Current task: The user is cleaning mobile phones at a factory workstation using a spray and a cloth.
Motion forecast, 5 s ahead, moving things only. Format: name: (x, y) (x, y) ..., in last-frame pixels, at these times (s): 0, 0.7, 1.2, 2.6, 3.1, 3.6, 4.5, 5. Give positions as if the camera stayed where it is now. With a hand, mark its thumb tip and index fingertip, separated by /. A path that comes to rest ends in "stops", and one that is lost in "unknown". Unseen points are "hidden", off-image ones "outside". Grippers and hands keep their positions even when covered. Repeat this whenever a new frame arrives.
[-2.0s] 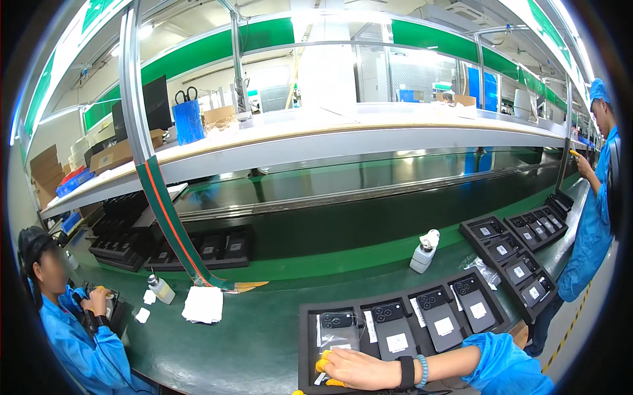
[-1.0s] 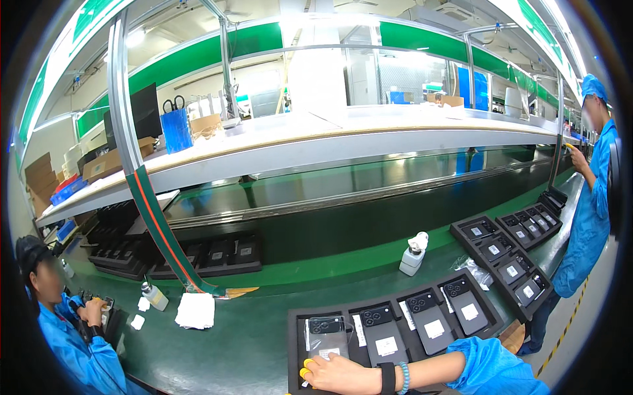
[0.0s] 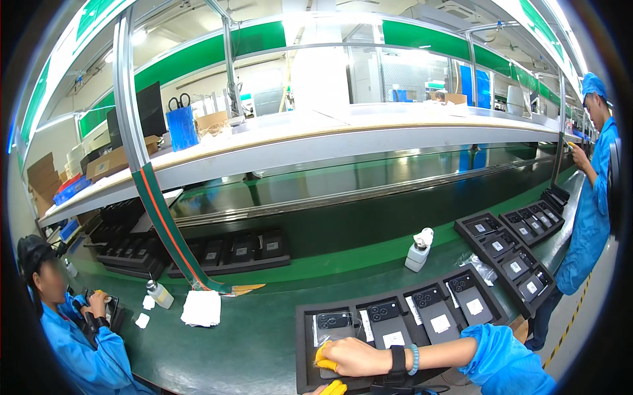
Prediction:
clear plastic sleeve: (333, 331) (393, 246) (486, 256) (484, 262) stops
dark gray phone: (470, 300) (470, 300) (470, 300) (470, 295) (463, 297) (466, 300) (465, 297) (458, 286)
left hand: (342, 394)/(339, 387) (350, 379)/(348, 371) (342, 378)/(344, 372) (351, 350)/(322, 333) (347, 348)/(318, 328) (353, 351)/(326, 329) (346, 357)/(314, 325) (348, 355)/(315, 324)
right hand: (329, 363)/(322, 359) (401, 227)/(401, 221) (499, 230)/(501, 226) (472, 303)/(481, 292) (451, 319)/(472, 296) (453, 324)/(477, 296) (460, 318)/(476, 285) (450, 306)/(468, 273)

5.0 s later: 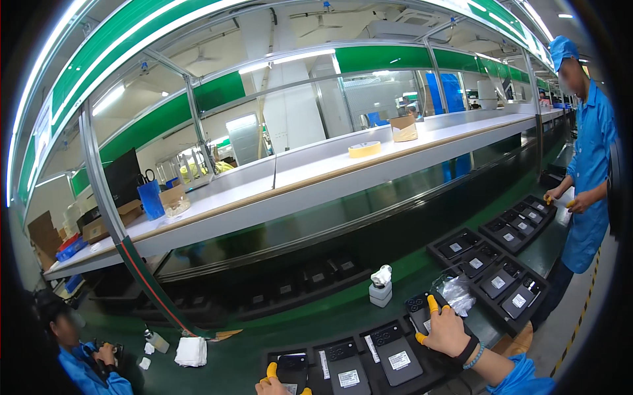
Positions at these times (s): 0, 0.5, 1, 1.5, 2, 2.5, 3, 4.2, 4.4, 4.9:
dark gray phone: (346, 368) (346, 368) (344, 368) (342, 366) (342, 364) (342, 366) (334, 364) (338, 358) (332, 340) hidden
dark gray phone: (395, 354) (395, 354) (389, 352) (388, 350) (391, 350) (390, 352) (394, 346) (385, 336) (385, 329) hidden
left hand: (307, 391)/(272, 365) (302, 372)/(266, 348) (346, 374)/(317, 350) (369, 371)/(335, 351) (367, 372)/(337, 350) (359, 378)/(323, 351) (349, 375)/(312, 346) (348, 337)/(348, 328) (357, 345)/(361, 338) (357, 358)/(361, 352)
right hand: (417, 338)/(435, 303) (401, 351)/(420, 329) (379, 371)/(397, 333) (378, 366)/(404, 341) (380, 368)/(400, 339) (377, 370)/(401, 342) (381, 362)/(405, 323) (364, 341)/(363, 317) (367, 346)/(361, 326) (359, 362)/(346, 343)

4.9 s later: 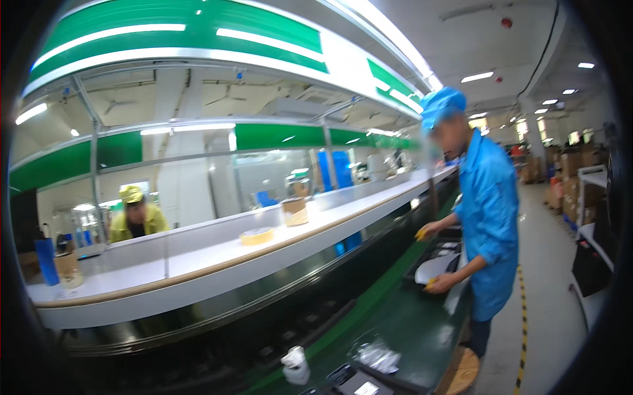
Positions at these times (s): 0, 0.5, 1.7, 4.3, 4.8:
right hand: outside outside outside (420, 348)/(430, 341) (420, 341)/(431, 334)

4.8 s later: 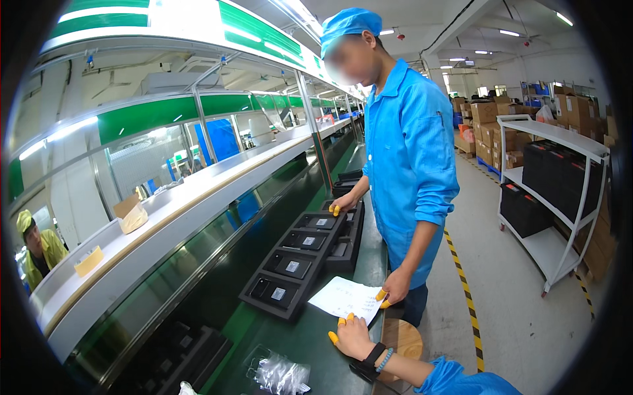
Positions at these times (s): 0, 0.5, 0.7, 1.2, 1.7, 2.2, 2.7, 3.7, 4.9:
small white cleaning cloth: (186, 389) (186, 389) (186, 389) (186, 389) (186, 389) (186, 389) (190, 391) (191, 385) outside
right hand: (332, 337)/(345, 325) (326, 334)/(328, 320) (315, 344)/(311, 325) outside outside outside outside/(200, 391) (202, 388)/(207, 383) outside

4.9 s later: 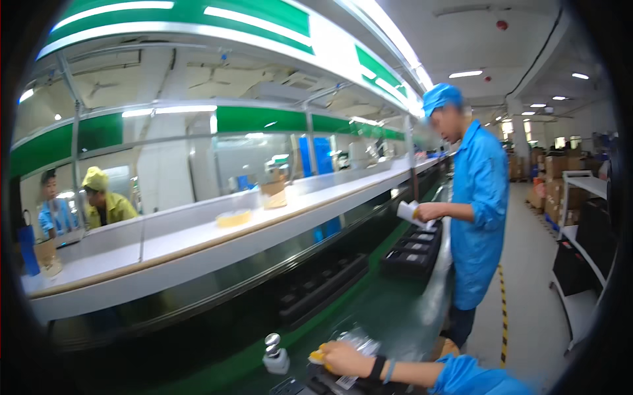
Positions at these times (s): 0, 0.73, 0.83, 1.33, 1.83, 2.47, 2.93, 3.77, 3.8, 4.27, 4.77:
small white cleaning cloth: (316, 358) (326, 358) (324, 360) (325, 359) (324, 358) (322, 360) (327, 360) (328, 371) (329, 371) (329, 364) (317, 366)
right hand: (327, 362)/(325, 359) (327, 364)/(329, 359) (326, 365)/(327, 358) (327, 364)/(323, 355) (325, 361)/(320, 355) (326, 365)/(320, 360) (337, 369)/(336, 365) (344, 377)/(343, 373) (344, 378)/(342, 374) (342, 373)/(342, 369) (333, 374)/(333, 370)

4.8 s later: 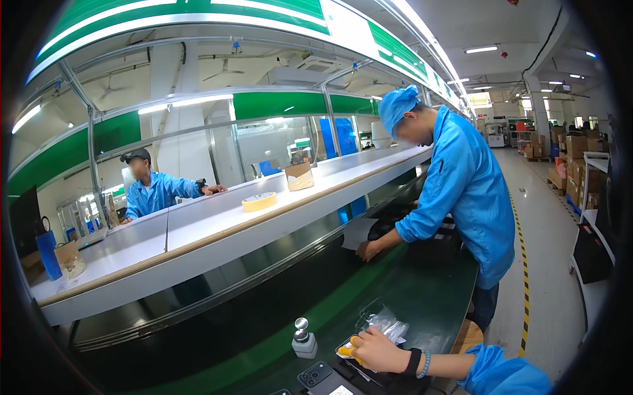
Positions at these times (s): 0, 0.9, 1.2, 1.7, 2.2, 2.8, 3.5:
small white cleaning cloth: (345, 351) (340, 347) (358, 360) (342, 348) (346, 348) (350, 344) (348, 342)
right hand: (361, 358)/(361, 354) (351, 353)/(348, 350) (372, 364)/(373, 361) (350, 356)/(352, 351) (355, 354)/(356, 351) (357, 349)/(359, 346) (353, 347)/(350, 345)

